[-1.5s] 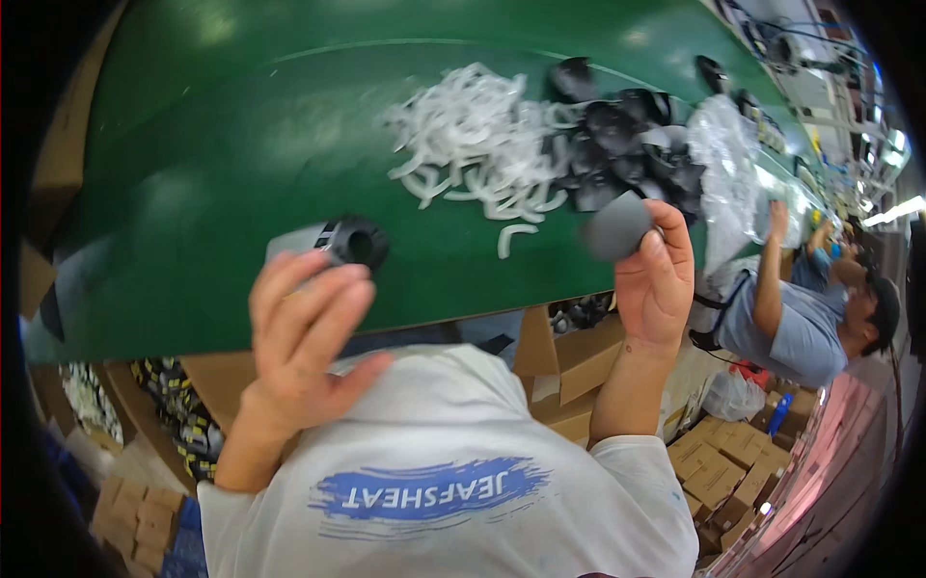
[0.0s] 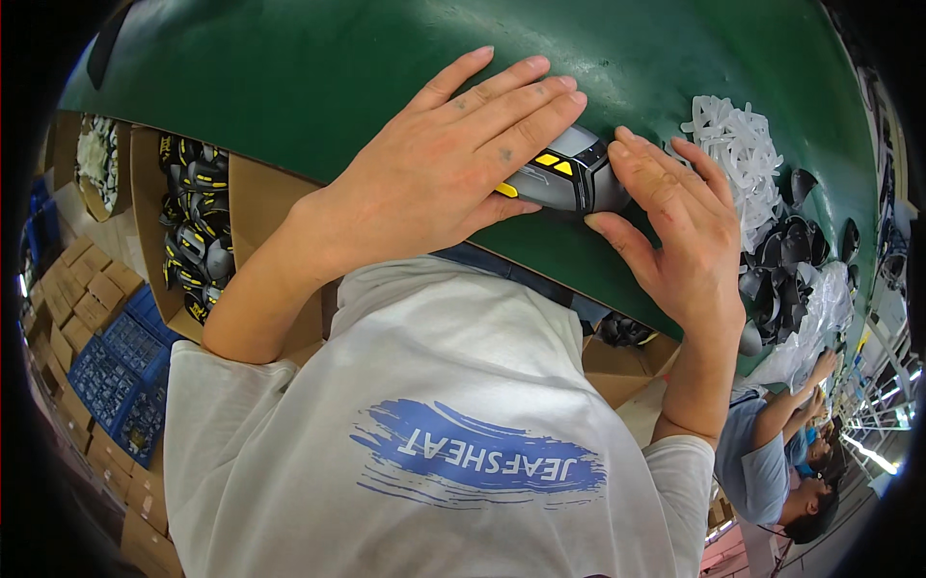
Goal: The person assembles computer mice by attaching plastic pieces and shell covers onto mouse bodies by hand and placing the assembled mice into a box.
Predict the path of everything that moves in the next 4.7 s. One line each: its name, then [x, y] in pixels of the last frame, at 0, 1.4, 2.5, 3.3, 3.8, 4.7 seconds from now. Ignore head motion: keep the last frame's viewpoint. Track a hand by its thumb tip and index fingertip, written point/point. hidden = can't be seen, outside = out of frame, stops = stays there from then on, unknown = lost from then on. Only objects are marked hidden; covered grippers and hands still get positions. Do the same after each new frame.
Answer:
gray and black mouse body with yellow buttons: [547, 168] [554, 170] [555, 253] [541, 219] [556, 245] [528, 243]
gray curved shell cover: [611, 181] [612, 184] [629, 277] [593, 273] [617, 255] [598, 238]
left hand: [514, 203]/[583, 101] [527, 196]/[578, 100] [538, 234]/[589, 266] [506, 268]/[537, 261] [535, 239]/[586, 200] [522, 292]/[519, 182]
right hand: [601, 215]/[614, 156] [721, 190]/[746, 124] [577, 309]/[613, 249] [544, 288]/[565, 271] [633, 241]/[595, 230] [677, 226]/[648, 219]

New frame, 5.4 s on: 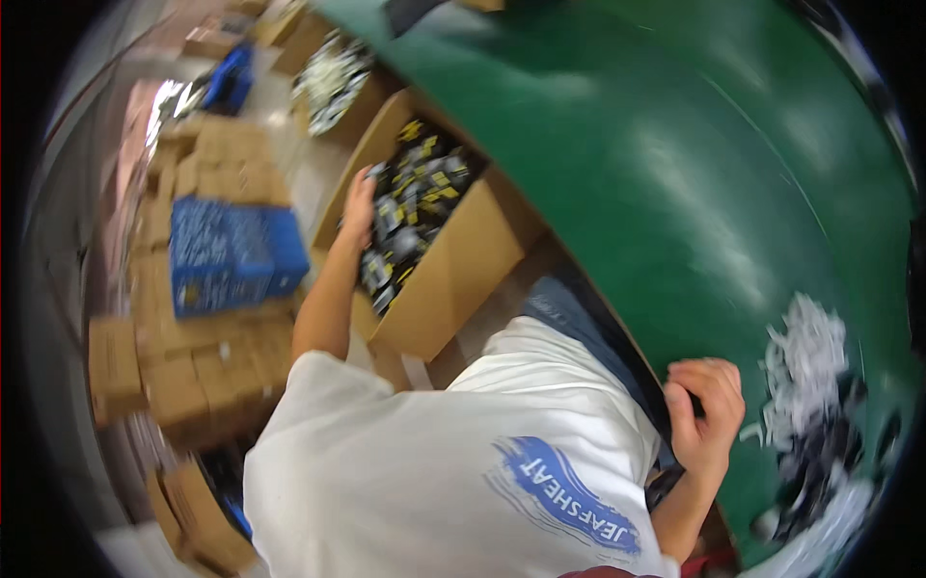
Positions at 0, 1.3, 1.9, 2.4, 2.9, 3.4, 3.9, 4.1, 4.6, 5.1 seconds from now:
gray and black mouse body with yellow buttons: hidden hidden hidden hidden [687, 202] [682, 272] [721, 362] [721, 362] [706, 355] [702, 357]
translucent curved plastic strip: [752, 431] [752, 431] [752, 431] [752, 431] [752, 431] [758, 433] [712, 426] [698, 445] [717, 382] [717, 376]
gray curved shell cover: hidden [775, 466] [793, 460] stops
left hand: [373, 178]/[376, 166] [797, 337]/[834, 340] unknown
right hand: [661, 384]/[671, 379] [772, 465]/[780, 462] [765, 451]/[793, 453] [759, 450]/[788, 451] [737, 439]/[765, 434] [740, 442]/[761, 429] [707, 459]/[698, 448] [690, 469]/[687, 457] [719, 387]/[726, 380] [721, 388]/[728, 375]

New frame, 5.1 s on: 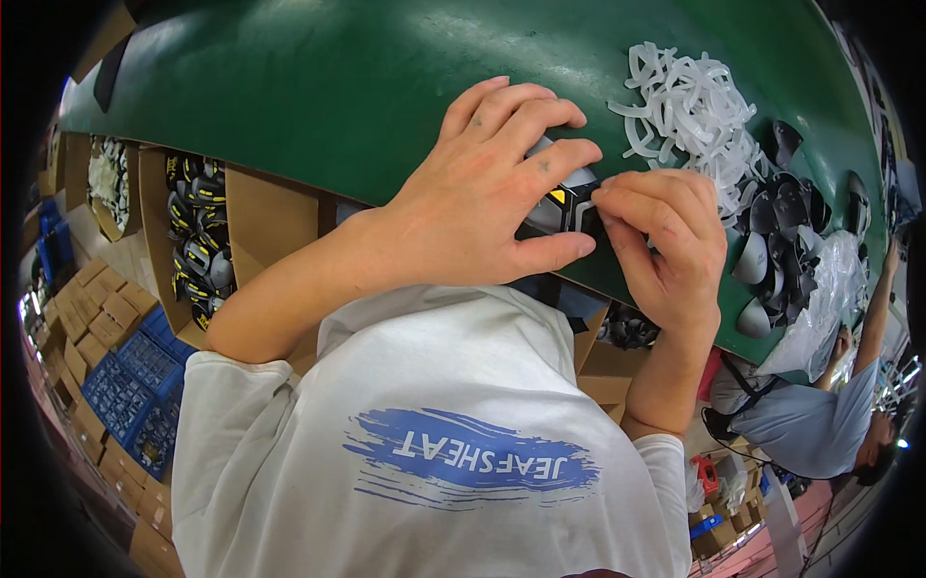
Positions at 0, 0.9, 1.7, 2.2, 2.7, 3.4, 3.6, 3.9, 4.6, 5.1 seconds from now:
gray and black mouse body with yellow buttons: [553, 192] [562, 214] [554, 182] [560, 195] [562, 193] [558, 204] [560, 209] [555, 207] [532, 185] [537, 174]
gray curved shell cover: [754, 319] [754, 319] [755, 319] [719, 316] [715, 290] [704, 300] [682, 287] [591, 220] [573, 208] [581, 197]
left hand: [573, 247]/[589, 155] [540, 250]/[599, 166] [535, 210]/[588, 136] [535, 224]/[592, 155] [535, 222]/[592, 156] [514, 228]/[601, 167] [514, 225]/[606, 167] [522, 230]/[615, 155] [513, 223]/[580, 98] [519, 203]/[554, 102]
right hand: [606, 216]/[602, 198] [606, 268]/[580, 221] [746, 314]/[774, 314] [716, 330]/[731, 314] [707, 310]/[732, 293] [685, 316]/[724, 276] [641, 306]/[695, 247] [582, 247]/[607, 186] [611, 222]/[640, 146] [772, 64]/[807, 25]

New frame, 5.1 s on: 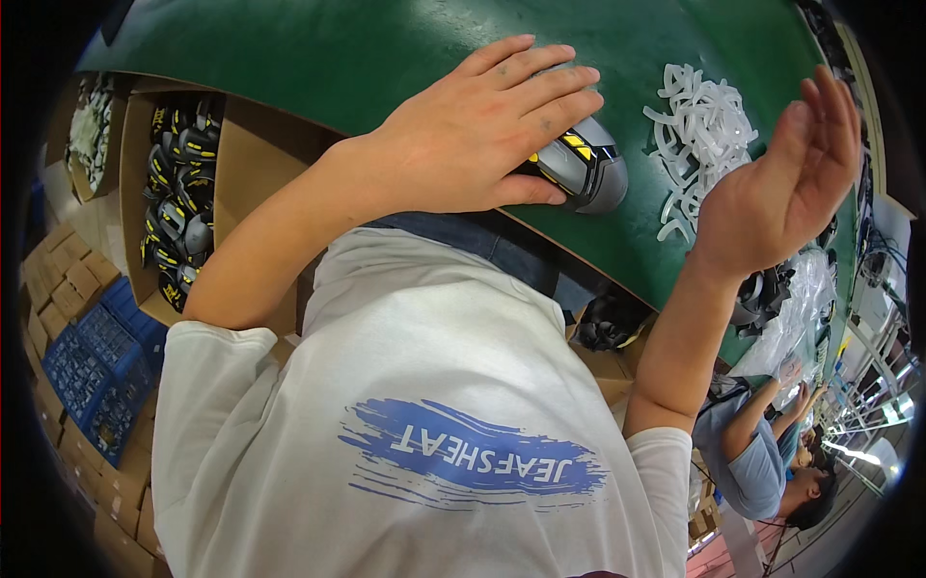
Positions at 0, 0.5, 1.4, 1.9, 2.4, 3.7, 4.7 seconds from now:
gray and black mouse body with yellow buttons: [570, 159] [574, 154] [586, 193] [551, 181] [141, 192] hidden hidden
gray curved shell cover: [609, 185] [614, 180] [651, 206] [627, 187] hidden hidden hidden
gray and black mouse body with yellow buttons: hidden hidden hidden hidden hidden [808, 189] [136, 182]
translucent curved plastic strip: [673, 227] hidden hidden hidden hidden [664, 233] [656, 236]
left hand: [544, 186]/[598, 97] [553, 186]/[595, 96] [553, 199]/[613, 162] [572, 242]/[573, 120] [137, 193]/[139, 199] [800, 191]/[821, 181] [148, 167]/[121, 162]
right hand: [793, 102]/[825, 80] [717, 55]/[727, 11] [581, 250]/[647, 161] [611, 241]/[590, 168] [720, 244]/[709, 224] [642, 249]/[682, 233] [658, 249]/[674, 222]

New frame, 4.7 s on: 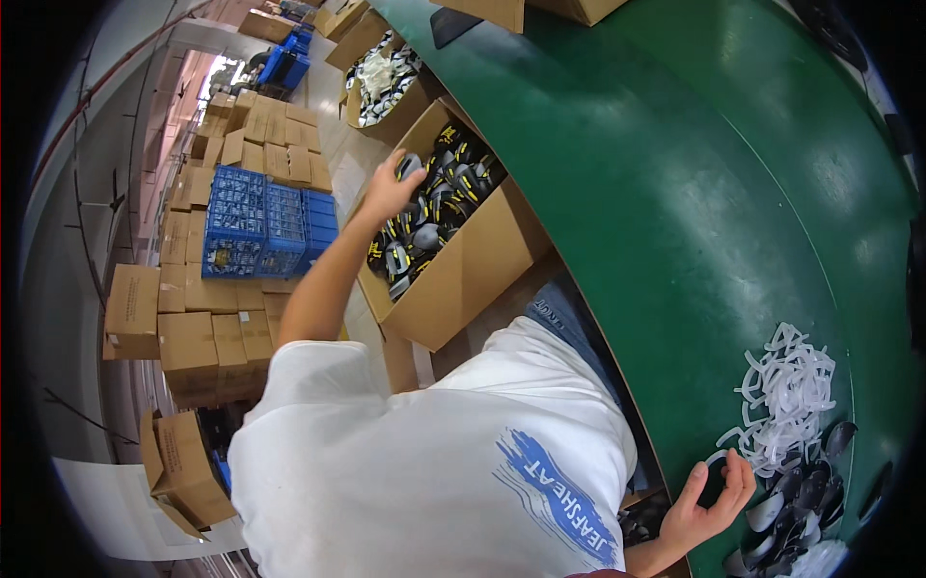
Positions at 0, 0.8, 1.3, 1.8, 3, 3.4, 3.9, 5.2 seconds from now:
gray and black mouse body with yellow buttons: hidden hidden hidden [773, 136] [642, 281] [657, 294] [661, 301] [674, 335]
translucent curved plastic strip: [715, 457] [709, 430] [719, 440] [705, 457] [700, 368] [687, 356] [695, 371] [685, 329]
left hand: [422, 167]/[404, 144] [787, 163]/[825, 156] unknown
right hand: [709, 467]/[734, 452] [686, 450]/[715, 445] [694, 460]/[712, 464] [681, 471]/[709, 478] [684, 391]/[687, 363] [685, 381]/[707, 364] [677, 389]/[717, 363] [671, 357]/[702, 330]

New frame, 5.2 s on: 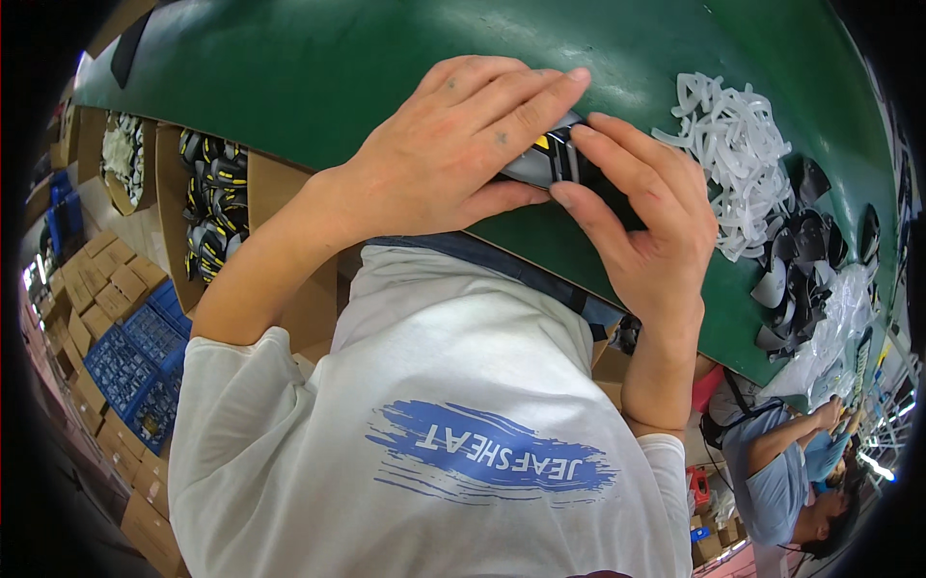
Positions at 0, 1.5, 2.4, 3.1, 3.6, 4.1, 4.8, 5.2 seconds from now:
gray and black mouse body with yellow buttons: [541, 155] [524, 146] [552, 162] stops
gray curved shell cover: [770, 285] [770, 285] [761, 290] [761, 281] [766, 326] [756, 318] [644, 233] [644, 233]
left hand: [523, 192]/[587, 85] [494, 179]/[552, 70] [534, 195]/[585, 113] [518, 199]/[590, 113] [509, 196]/[580, 109] [513, 191]/[581, 106] [529, 189]/[594, 106] [535, 192]/[595, 105]
right hand: [560, 195]/[583, 141] [666, 241]/[681, 199] [752, 301]/[778, 268] [762, 288]/[782, 270] [746, 341]/[780, 324] [724, 324]/[758, 299] [714, 275]/[732, 261] [609, 286]/[642, 273]

